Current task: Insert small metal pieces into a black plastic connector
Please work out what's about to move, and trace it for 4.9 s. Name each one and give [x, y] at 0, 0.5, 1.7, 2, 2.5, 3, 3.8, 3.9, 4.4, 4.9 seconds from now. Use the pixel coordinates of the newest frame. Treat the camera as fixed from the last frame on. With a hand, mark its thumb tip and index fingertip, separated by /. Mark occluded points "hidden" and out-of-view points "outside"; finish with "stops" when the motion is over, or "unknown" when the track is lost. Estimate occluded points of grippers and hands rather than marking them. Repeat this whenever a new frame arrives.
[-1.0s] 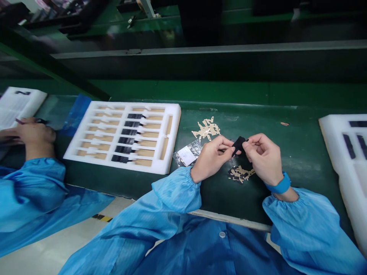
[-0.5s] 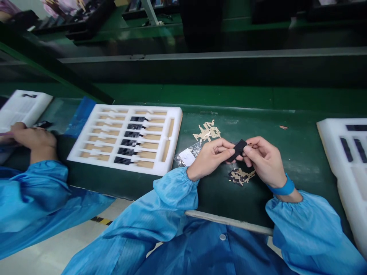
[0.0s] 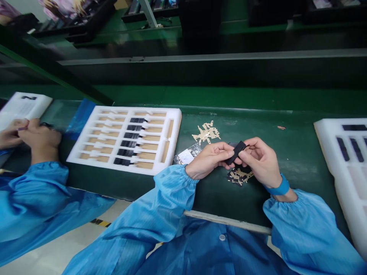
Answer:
black plastic connector: [236, 152] [235, 152] [235, 152] [237, 151] [237, 160] [236, 152] [236, 149] [236, 151] [238, 151] [258, 134]
left hand: [238, 153]/[235, 155] [236, 151]/[234, 153] [236, 152]/[235, 152] [236, 152]/[235, 153] [239, 158]/[238, 159] [237, 151]/[236, 151] [235, 150]/[235, 148] [236, 151]/[236, 149] [234, 152]/[236, 150] [229, 145]/[233, 150]
right hand: [240, 152]/[242, 148] [251, 145]/[251, 145] [246, 143]/[248, 148] [251, 141]/[247, 140] [247, 147]/[240, 157] [238, 150]/[233, 142] [245, 144]/[239, 140] [241, 147]/[238, 143] [246, 145]/[239, 145] [261, 133]/[261, 136]

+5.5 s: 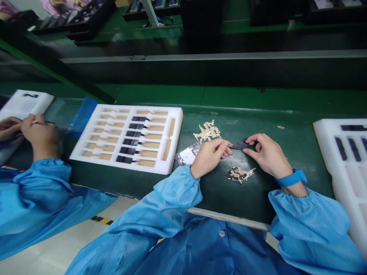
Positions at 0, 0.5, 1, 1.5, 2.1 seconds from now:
black plastic connector: [247, 146] [234, 153] [229, 140] [229, 148] [223, 144]
small metal piece: hidden hidden hidden [241, 153] [231, 152]
left hand: [229, 142]/[233, 147] [235, 154]/[237, 149] [225, 141]/[226, 142] [235, 152]/[232, 147] [230, 147]/[227, 150]
right hand: [245, 148]/[246, 145] [241, 152]/[242, 153] [240, 170]/[244, 169] [240, 152]/[238, 150] [232, 155]/[232, 155]

